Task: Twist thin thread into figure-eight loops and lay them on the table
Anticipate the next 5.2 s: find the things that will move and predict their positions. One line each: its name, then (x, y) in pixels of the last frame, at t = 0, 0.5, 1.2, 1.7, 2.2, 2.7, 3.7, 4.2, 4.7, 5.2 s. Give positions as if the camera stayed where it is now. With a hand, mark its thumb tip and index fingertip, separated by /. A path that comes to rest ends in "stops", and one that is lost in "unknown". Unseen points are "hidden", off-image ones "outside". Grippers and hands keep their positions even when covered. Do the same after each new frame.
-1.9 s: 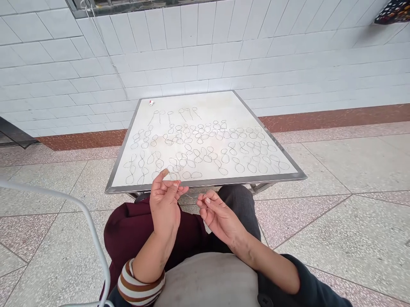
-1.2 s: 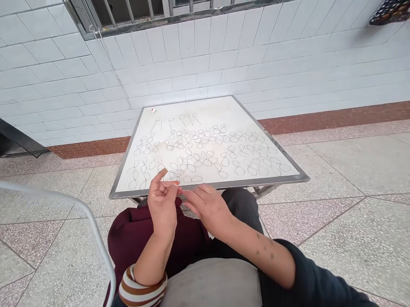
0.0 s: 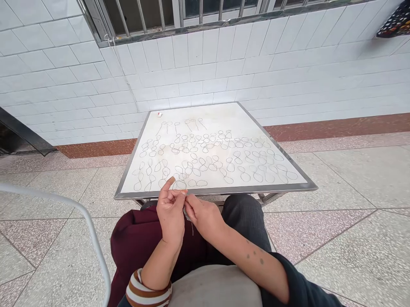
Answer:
thin wire loop with twisted stem: (187, 201) (193, 201) (199, 206) (201, 209) (201, 207) (203, 207) (193, 202) (186, 198) (180, 194) (176, 193)
left hand: (185, 190)/(173, 178) (196, 201)/(184, 182) (200, 204)/(190, 185) (207, 209)/(190, 184) (203, 206)/(188, 184) (205, 208)/(193, 187) (189, 194)/(175, 179) (186, 194)/(172, 180) (179, 187)/(167, 175) (173, 186)/(161, 174)
right hand: (186, 203)/(186, 209) (195, 196)/(192, 192) (205, 197)/(193, 192) (203, 195)/(200, 197) (204, 196)/(200, 194) (209, 196)/(200, 193) (195, 205)/(192, 212) (190, 209)/(189, 215) (189, 210)/(190, 220) (194, 241)/(194, 250)

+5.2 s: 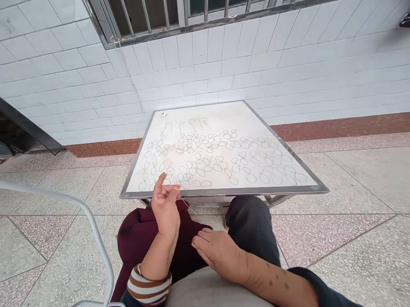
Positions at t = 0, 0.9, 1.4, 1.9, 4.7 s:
thin wire loop with twisted stem: (181, 194) (199, 206) (199, 206) (202, 202) (208, 122)
left hand: (178, 187)/(166, 174) (197, 199)/(182, 180) stops
right hand: (198, 243)/(199, 252) (202, 219)/(202, 221) (201, 218)/(202, 221) (210, 209)/(206, 211) (215, 122)/(212, 125)

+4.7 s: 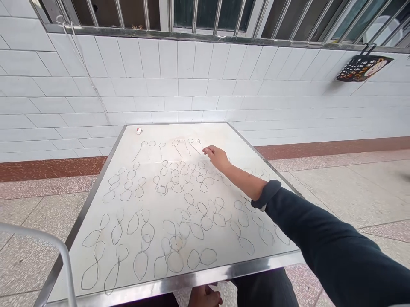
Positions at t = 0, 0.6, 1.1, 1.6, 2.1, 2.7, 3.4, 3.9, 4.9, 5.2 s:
thin figure-eight wire loop: (201, 258) (201, 258) (206, 245) (222, 250) outside outside outside outside outside outside
right hand: (209, 148)/(204, 151) (217, 298)/(206, 294) (209, 243)/(207, 239) (226, 251)/(224, 251) outside outside outside outside outside outside

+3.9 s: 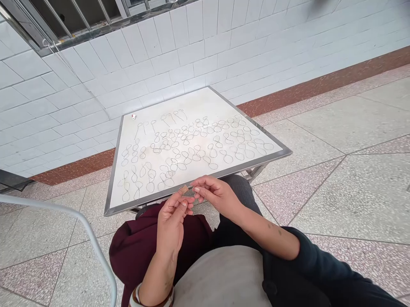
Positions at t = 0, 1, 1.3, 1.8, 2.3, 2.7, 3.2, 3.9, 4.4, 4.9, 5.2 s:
thin figure-eight wire loop: (191, 192) (199, 201) (196, 196) (192, 199) (190, 198) (189, 199) (188, 199) (186, 199) (165, 204) (170, 205) (162, 207)
left hand: (186, 201)/(185, 190) (195, 207)/(193, 190) (189, 203)/(182, 187) (186, 203)/(180, 188) (187, 203)/(179, 189) (187, 202)/(178, 187) (186, 203)/(175, 187) (182, 202)/(172, 187) (159, 196)/(144, 184) (167, 200)/(155, 181) (158, 197)/(143, 182)
right hand: (195, 190)/(191, 186) (201, 186)/(194, 189) (200, 189)/(198, 184) (194, 202)/(192, 195) (194, 200)/(192, 199) (193, 201)/(190, 203) (192, 201)/(190, 203) (194, 199)/(194, 201) (193, 201)/(189, 204) (184, 199)/(182, 213) (179, 227)/(181, 230)

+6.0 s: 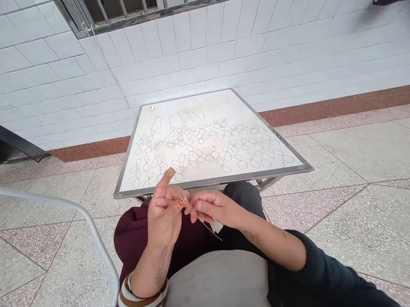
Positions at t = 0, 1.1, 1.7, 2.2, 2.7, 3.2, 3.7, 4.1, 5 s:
thin figure-eight wire loop: (187, 204) (190, 194) (185, 198) (184, 198) (185, 193) (189, 190) (186, 193) (178, 195) (200, 201)
left hand: (185, 198)/(171, 170) (185, 190)/(172, 176) (180, 191)/(167, 175) (178, 188)/(164, 174) (183, 188)/(168, 174) (187, 188)/(170, 173) (185, 188)/(167, 174) (174, 185)/(157, 173) (202, 202)/(190, 180)
right hand: (196, 206)/(191, 216) (194, 200)/(189, 200) (197, 212)/(194, 216) (202, 206)/(201, 202) (190, 196)/(189, 202) (193, 192)/(194, 201) (190, 196)/(190, 201) (197, 217)/(196, 222) (201, 191)/(196, 187)

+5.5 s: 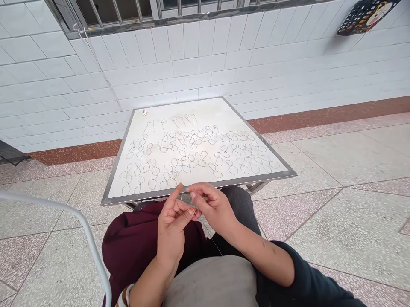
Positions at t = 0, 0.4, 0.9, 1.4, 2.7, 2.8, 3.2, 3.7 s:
thin figure-eight wire loop: (190, 206) (190, 206) (192, 210) (192, 209) (181, 201) (181, 201) (181, 203) (174, 203)
left hand: (192, 207)/(182, 185) (195, 211)/(182, 186) (197, 212)/(187, 188) (196, 211)/(184, 186) (180, 200)/(170, 183) (181, 200)/(170, 183) (180, 200)/(168, 182) (169, 196)/(156, 181)
right hand: (192, 195)/(188, 192) (189, 199)/(183, 196) (191, 200)/(186, 200) (194, 199)/(186, 198) (189, 208)/(188, 209) (189, 208)/(188, 210) (188, 209)/(187, 211) (189, 221)/(190, 226)

